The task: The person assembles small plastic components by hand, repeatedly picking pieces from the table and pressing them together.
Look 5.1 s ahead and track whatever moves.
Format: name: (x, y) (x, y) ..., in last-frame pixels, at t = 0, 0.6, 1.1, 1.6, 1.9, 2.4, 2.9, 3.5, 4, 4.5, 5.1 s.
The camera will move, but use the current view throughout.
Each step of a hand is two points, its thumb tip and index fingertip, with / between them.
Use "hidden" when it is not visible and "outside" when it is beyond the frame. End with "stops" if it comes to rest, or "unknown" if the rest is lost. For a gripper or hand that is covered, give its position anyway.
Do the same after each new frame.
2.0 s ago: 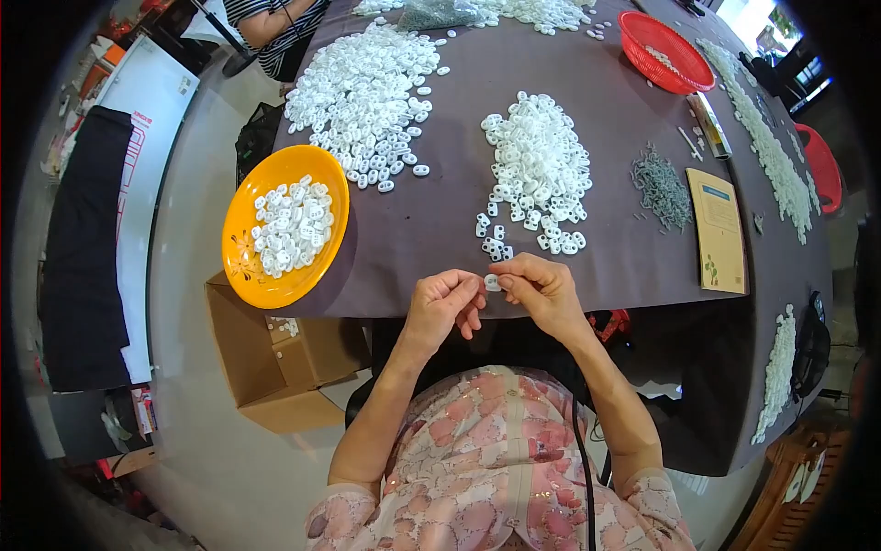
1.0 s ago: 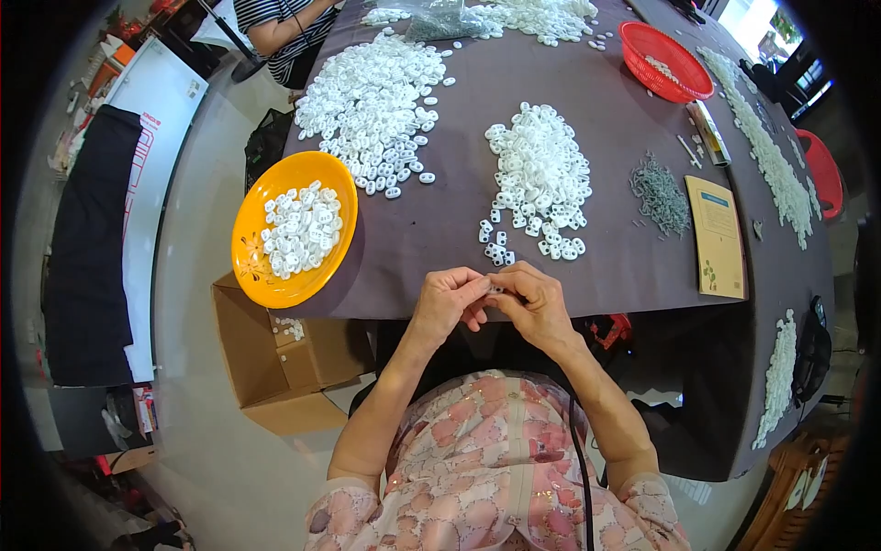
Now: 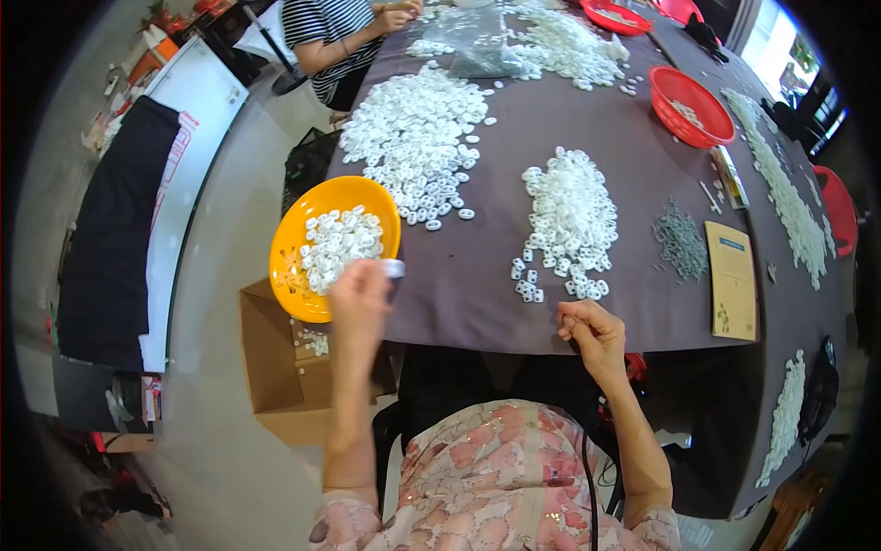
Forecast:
small white plastic insert: hidden hidden hidden hidden hidden hidden (553, 288) (543, 316) (539, 323) (539, 327) hidden
left hand: (378, 261)/(387, 271) (470, 267)/(467, 268) (549, 267)/(550, 261) (522, 264)/(526, 254) (531, 264)/(532, 257) (537, 271)/(538, 264) (551, 289)/(554, 285) (540, 315)/(538, 311) (537, 321)/(542, 321) (540, 326)/(540, 326) (539, 328)/(540, 329)
right hand: (570, 316)/(560, 305) (627, 296)/(626, 293) (619, 302)/(617, 298) (619, 303)/(617, 298) (619, 301)/(617, 299) (617, 303)/(616, 298) (616, 306)/(614, 303) (554, 316)/(553, 315) (549, 323)/(549, 316) stops

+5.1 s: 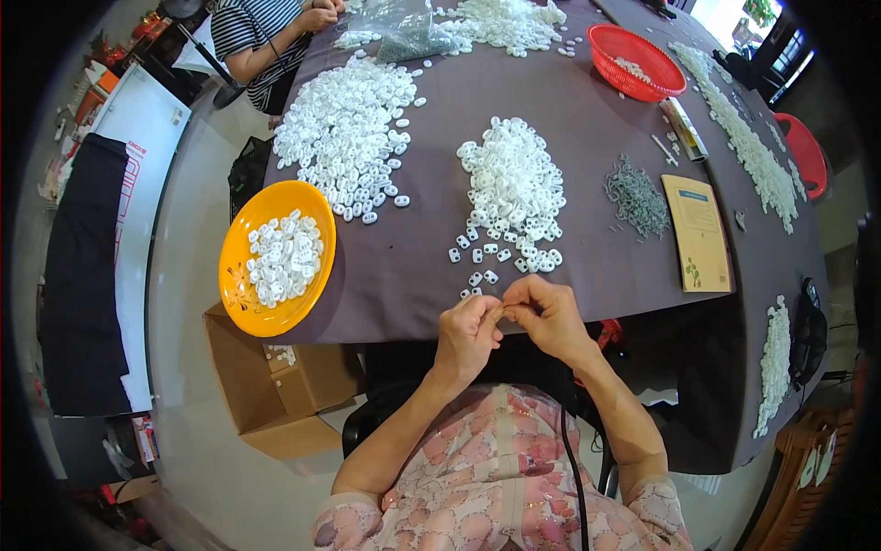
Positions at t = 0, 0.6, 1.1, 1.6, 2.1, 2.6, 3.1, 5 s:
left hand: (499, 308)/(501, 310) (487, 289)/(490, 290) (485, 291)/(489, 290) (481, 288)/(486, 289) (481, 291)/(486, 291) (477, 289)/(483, 286) (475, 290)/(481, 288) (485, 292)/(490, 293)
right hand: (510, 307)/(511, 299) (541, 240)/(540, 234) (494, 251)/(486, 241) (513, 239)/(509, 233) (485, 222)/(475, 217) (470, 235)/(464, 226) (468, 216)/(463, 207) (502, 284)/(493, 276)

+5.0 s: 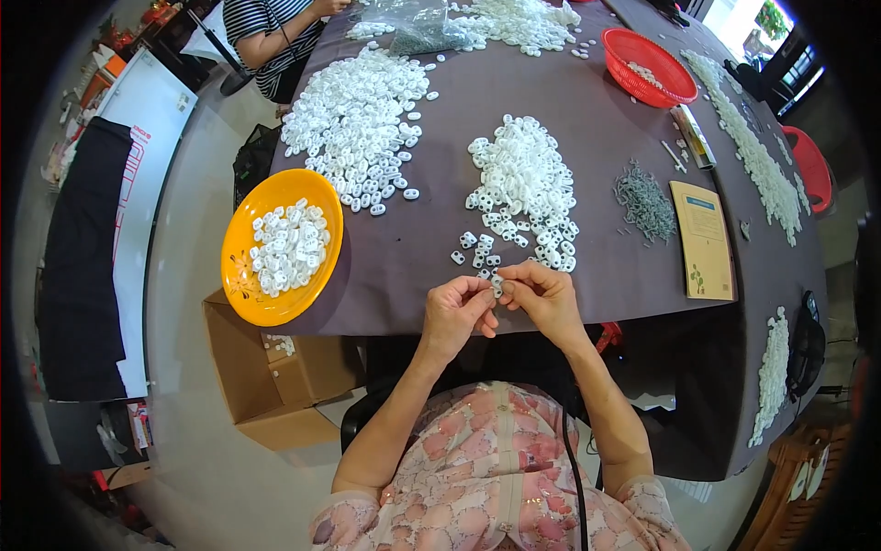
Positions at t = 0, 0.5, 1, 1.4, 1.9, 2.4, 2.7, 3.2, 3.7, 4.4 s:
white two-hole plastic shell: (498, 282) (499, 283) (504, 290) (505, 290) (507, 295) (502, 299) (504, 299) (478, 292) hidden hidden
left hand: (491, 289)/(495, 290) (490, 285)/(495, 284) (496, 280)/(502, 282) (498, 282)/(505, 288) (498, 288)/(504, 295) (495, 290)/(503, 296) (495, 292)/(505, 295) (463, 287)/(473, 290) (275, 251)/(285, 258) (456, 283)/(447, 297)
right hand: (508, 283)/(499, 274) (500, 293)/(494, 277) (496, 303)/(497, 279) (502, 297)/(499, 277) (501, 303)/(501, 286) (500, 305)/(500, 285) (503, 301)/(499, 285) (503, 307)/(501, 288) (502, 284)/(502, 278) (501, 290)/(498, 276)

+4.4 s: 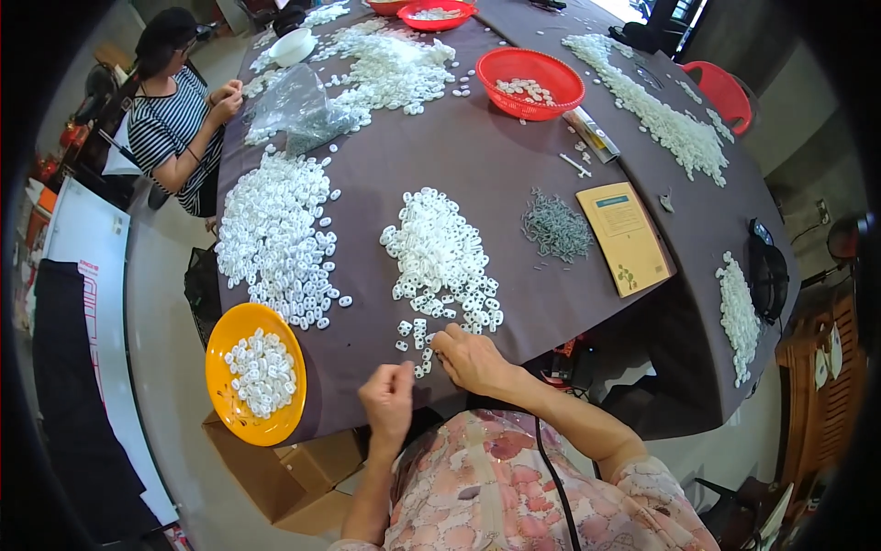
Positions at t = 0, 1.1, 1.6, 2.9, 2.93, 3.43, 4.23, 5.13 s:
small white plastic insert: hidden (464, 348) (456, 351) hidden hidden hidden (443, 347) (443, 349)
left hand: (406, 365)/(403, 377) (459, 350)/(465, 343) (454, 353)/(459, 348) unknown
right hand: (447, 353)/(440, 344) (537, 276)/(537, 270) (511, 298)/(511, 299) unknown

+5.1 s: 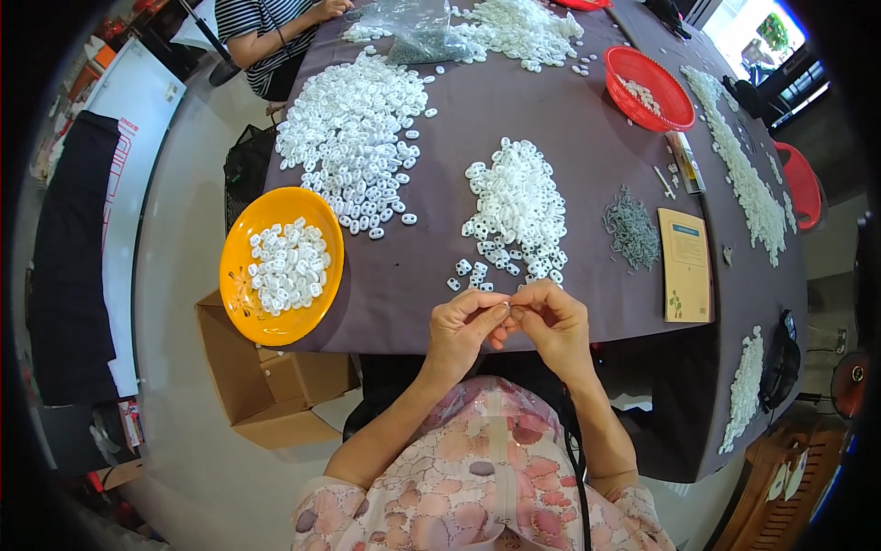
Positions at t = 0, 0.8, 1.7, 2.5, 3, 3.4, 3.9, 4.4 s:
small white plastic insert: (504, 304) (498, 331) (456, 298) stops
left hand: (502, 308)/(510, 301) (496, 330)/(504, 323) (452, 298)/(458, 296) stops
right hand: (521, 309)/(517, 303) (506, 330)/(508, 321) (513, 265)/(514, 258) (508, 274)/(503, 263) (501, 241)/(494, 233) (499, 247)/(489, 238) (506, 274)/(491, 263) (511, 231)/(499, 210)

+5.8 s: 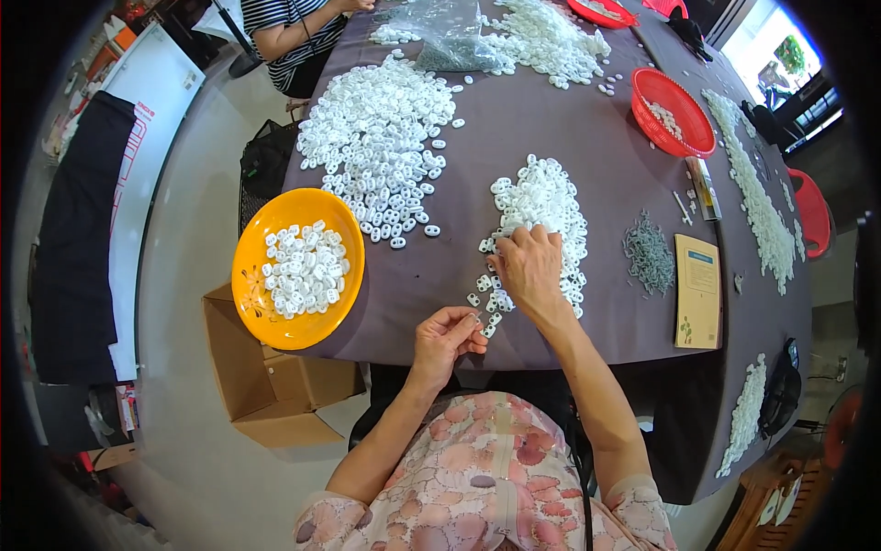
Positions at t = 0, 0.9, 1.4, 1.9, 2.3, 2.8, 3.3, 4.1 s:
small white plastic insert: (475, 317) (511, 305) (515, 310) (510, 311) (513, 309) (514, 313) (507, 309) (510, 304)
left hand: (470, 315)/(476, 312) (503, 306)/(509, 303) (510, 311)/(512, 308) (507, 310)/(508, 309) (510, 312)/(510, 313) (512, 313)/(516, 307) (502, 308)/(506, 303) (503, 303)/(508, 303)
right hand: (498, 255)/(504, 250) (529, 302)/(525, 289) (531, 307)/(526, 294) (525, 307)/(520, 296) (525, 310)/(520, 299) (530, 307)/(524, 297) (518, 308)/(513, 298) (519, 314)/(515, 294)

